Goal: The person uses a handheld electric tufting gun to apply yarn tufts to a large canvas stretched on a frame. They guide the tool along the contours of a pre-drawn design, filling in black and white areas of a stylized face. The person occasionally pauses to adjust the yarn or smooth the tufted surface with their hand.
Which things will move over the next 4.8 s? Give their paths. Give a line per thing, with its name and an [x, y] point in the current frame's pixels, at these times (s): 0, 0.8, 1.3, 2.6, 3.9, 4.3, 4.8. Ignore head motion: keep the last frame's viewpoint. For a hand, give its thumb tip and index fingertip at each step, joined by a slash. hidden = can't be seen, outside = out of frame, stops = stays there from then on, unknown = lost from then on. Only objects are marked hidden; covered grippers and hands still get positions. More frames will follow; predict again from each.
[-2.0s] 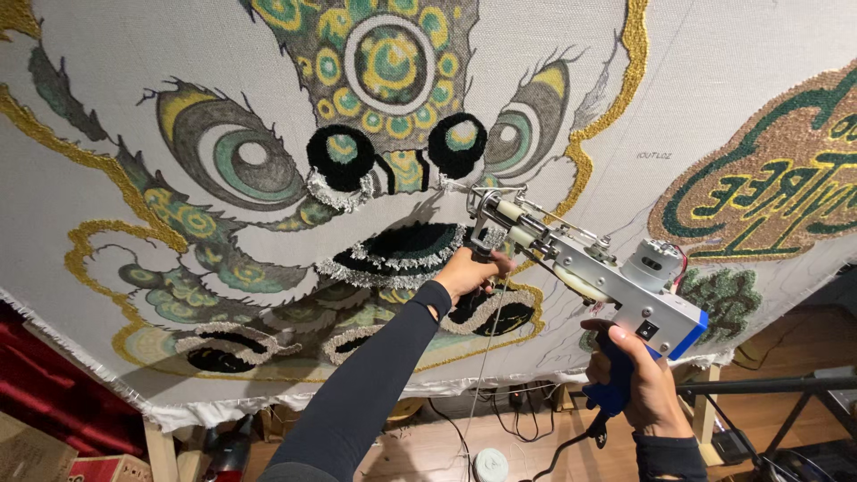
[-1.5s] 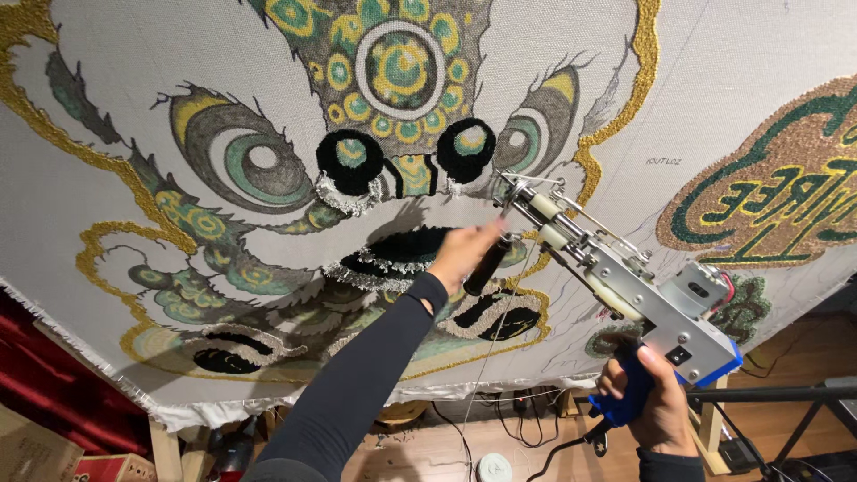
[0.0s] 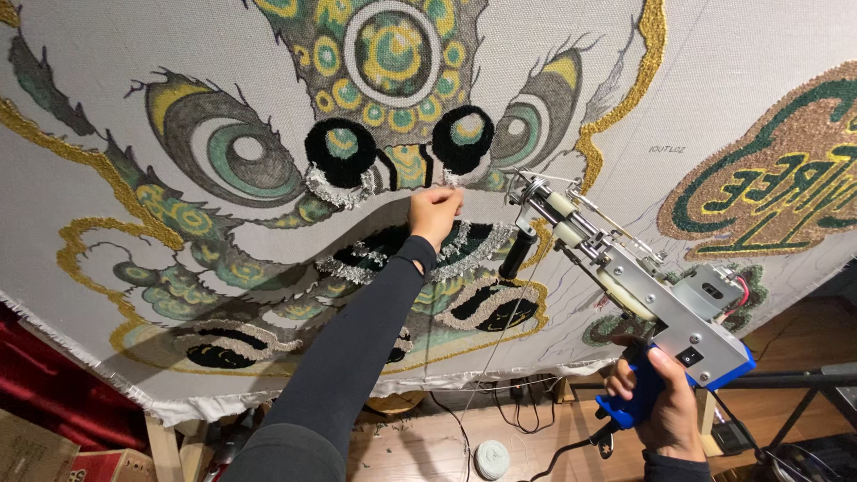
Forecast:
silver and blue tufting gun: [643, 289] [622, 287] [609, 284] [589, 274] [567, 256] [543, 251] [533, 252]
left hand: [461, 191]/[462, 200] [444, 176]/[437, 191] [506, 264]/[511, 255] [488, 269]/[488, 275] [489, 250]/[489, 252] [469, 230]/[468, 235] [457, 222]/[450, 231]
right hand: [657, 353]/[631, 354] [640, 353]/[617, 355] [624, 338]/[590, 334] [599, 321]/[566, 323] [561, 300]/[549, 305] [528, 293]/[531, 297] [514, 294]/[517, 302]

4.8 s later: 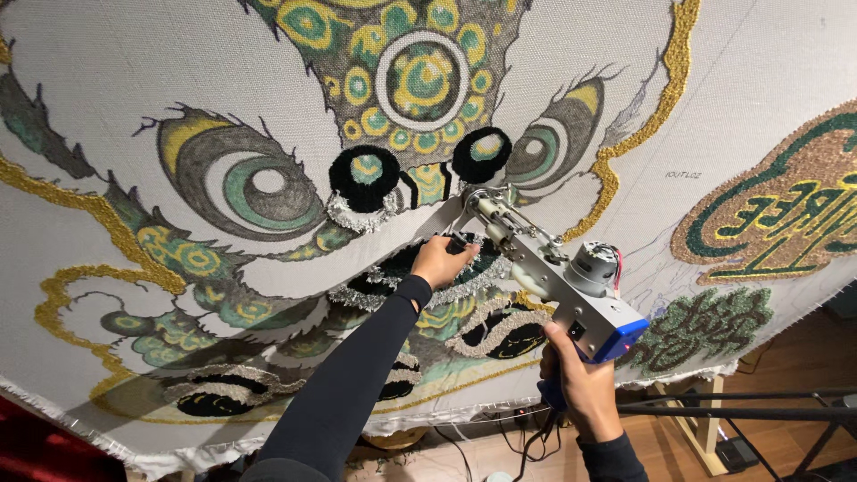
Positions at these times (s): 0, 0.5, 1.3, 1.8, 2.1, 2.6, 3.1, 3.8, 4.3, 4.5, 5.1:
silver and blue tufting gun: [562, 283] [567, 286] [633, 324] [623, 324] [617, 319] [604, 306] [572, 287] [577, 289] [602, 297] [624, 313] [632, 324]
left hand: [477, 249]/[468, 258] [482, 249]/[470, 261] [532, 284]/[531, 282] [523, 292]/[526, 295] [519, 290]/[519, 296] [514, 278]/[512, 280] [496, 255]/[494, 256] [499, 249]/[501, 246] [516, 268]/[512, 256] [524, 278]/[526, 273] [531, 290]/[531, 293]
right hand: [552, 329]/[554, 337] [557, 330]/[558, 339] [646, 379]/[611, 367] [637, 379]/[604, 374] [630, 373]/[592, 366] [611, 358]/[579, 354] [566, 330]/[567, 340] [571, 328]/[560, 337] [605, 343]/[588, 346] [638, 362]/[608, 356] [646, 377]/[606, 370]

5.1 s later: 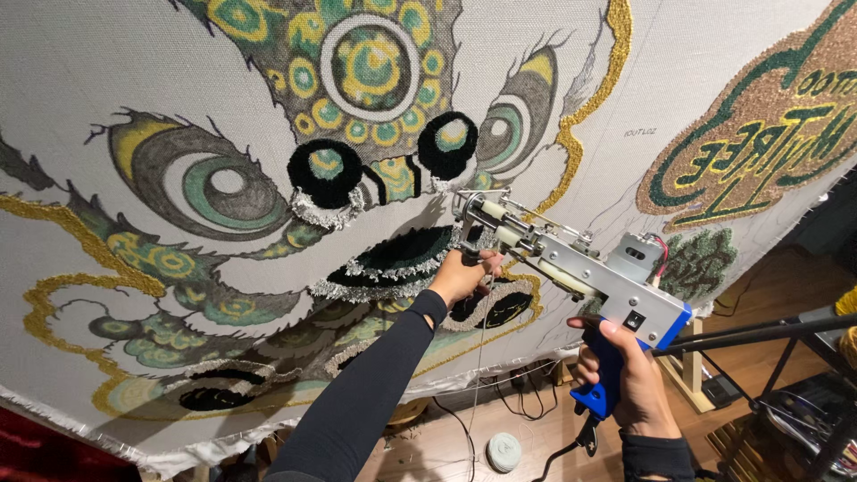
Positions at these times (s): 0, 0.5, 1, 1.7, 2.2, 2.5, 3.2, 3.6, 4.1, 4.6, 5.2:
silver and blue tufting gun: [595, 277] [587, 273] [558, 257] [538, 248] [542, 249] [557, 253] [610, 278] [592, 277] [604, 284] [608, 281] [580, 272]
left hand: [498, 257]/[500, 261] [492, 261]/[493, 263] [480, 244]/[481, 249] [456, 224]/[453, 231] [460, 223]/[458, 230] [481, 230]/[477, 223] [508, 252]/[510, 255] [497, 260]/[498, 264] [481, 255]/[474, 268] [448, 182]/[425, 187] [440, 176]/[419, 186]
right hand: [608, 325]/[572, 325] [599, 320]/[565, 321] [561, 304]/[543, 307] [531, 287]/[513, 300] [534, 288]/[520, 300] [552, 295]/[532, 299] [625, 331]/[590, 327] [605, 329]/[567, 327] [621, 335]/[581, 334] [620, 334]/[581, 328] [589, 321]/[554, 318]

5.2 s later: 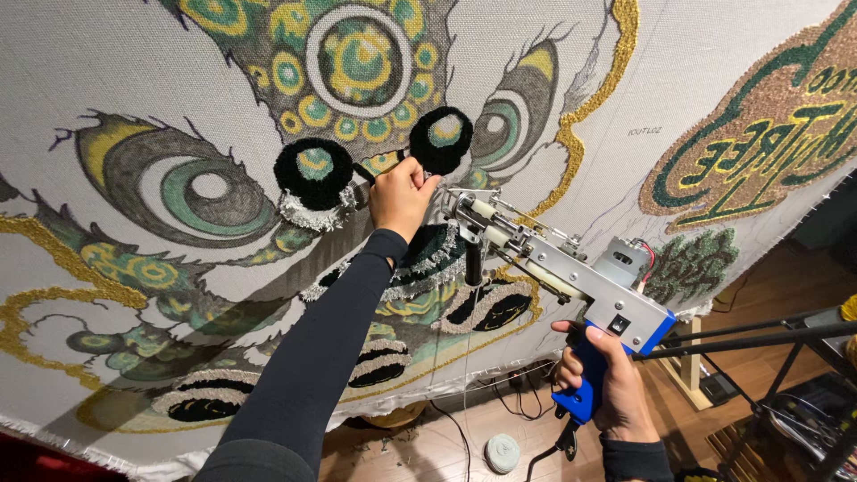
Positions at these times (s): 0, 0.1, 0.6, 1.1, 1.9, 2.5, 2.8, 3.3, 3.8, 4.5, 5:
silver and blue tufting gun: [584, 278] [584, 278] [577, 272] [540, 264] [539, 259] [556, 264] [600, 274] [611, 284] [596, 281] [589, 276] [548, 258]
left hand: [438, 178]/[416, 189] [437, 177]/[415, 188] [433, 178]/[415, 193] [469, 247]/[466, 246] [441, 230]/[423, 236] [460, 239]/[449, 243] [503, 254]/[502, 243] [509, 267]/[512, 266] [496, 267]/[497, 263] [489, 265]/[492, 258] [466, 239]/[462, 244]
right hand: [593, 330]/[556, 325] [592, 328]/[555, 324] [585, 323]/[552, 320] [534, 313]/[520, 316] [536, 303]/[516, 313] [553, 308]/[531, 310] [613, 327]/[577, 323] [630, 342]/[588, 336] [610, 334]/[571, 332] [602, 328]/[564, 327] [546, 305]/[524, 308]

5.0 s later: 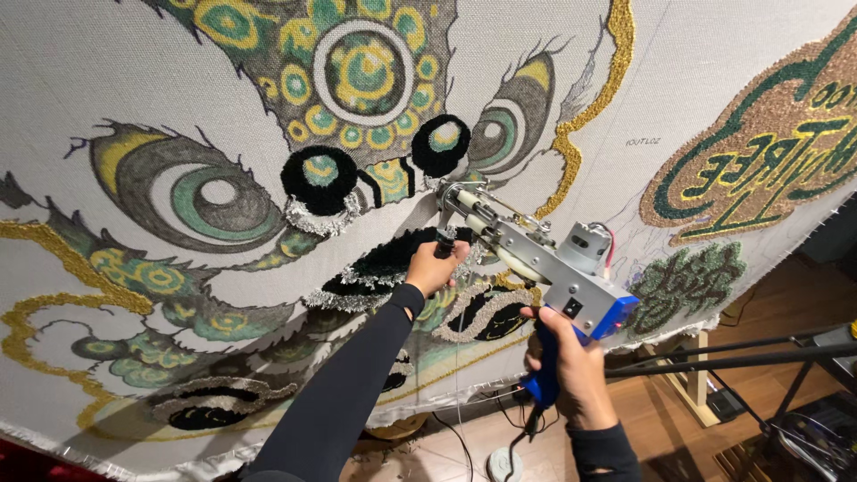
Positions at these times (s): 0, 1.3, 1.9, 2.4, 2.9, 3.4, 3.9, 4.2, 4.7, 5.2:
silver and blue tufting gun: [549, 268] [582, 267] [630, 289] [606, 289] [601, 285] [572, 266] [554, 264] [555, 262] [571, 263] [655, 275]
left hand: [468, 249]/[465, 254] [498, 251]/[490, 239] [522, 265]/[522, 261] [503, 272]/[504, 267] [502, 268]/[503, 265] [484, 248]/[484, 244] [473, 239]/[475, 235] [478, 240]/[478, 237] [493, 244]/[489, 231] [534, 258]/[539, 263]
right hand: [546, 313]/[525, 316] [588, 320]/[559, 319] [649, 348]/[608, 339] [624, 343]/[586, 340] [618, 336]/[581, 336] [574, 314]/[548, 316] [553, 307]/[538, 318] [557, 305]/[542, 317] [578, 315]/[556, 315] [691, 333]/[639, 330]

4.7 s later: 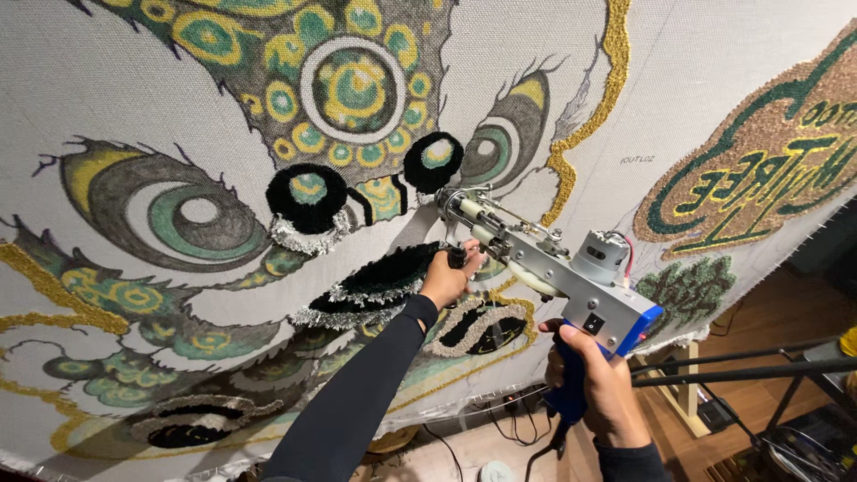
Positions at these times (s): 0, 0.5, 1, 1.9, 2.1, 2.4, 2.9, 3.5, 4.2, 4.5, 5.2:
silver and blue tufting gun: [562, 277] [646, 292] [649, 291] [475, 335] [463, 339] [474, 319] [568, 299] [610, 324] [599, 314] [596, 310] [542, 289]
white yarn strand: [495, 351] [495, 351] [511, 412] [706, 121] [552, 251] [431, 396] stops
left hand: [484, 255]/[480, 242] [525, 271]/[530, 276] [518, 293]/[523, 293] [382, 339]/[380, 346] [366, 343]/[368, 347] [375, 329]/[391, 329] [457, 301]/[460, 292] [494, 299]/[502, 303] [486, 291]/[491, 297] [484, 288]/[487, 297] [457, 270]/[461, 273]
right hand: [569, 332]/[546, 331] [682, 353]/[630, 348] [510, 378]/[498, 348] outside [574, 190]/[553, 174] [583, 347]/[547, 307] [610, 350]/[583, 362] [614, 375]/[597, 381] [602, 361]/[586, 370] [600, 358]/[586, 365] [532, 347]/[507, 347]

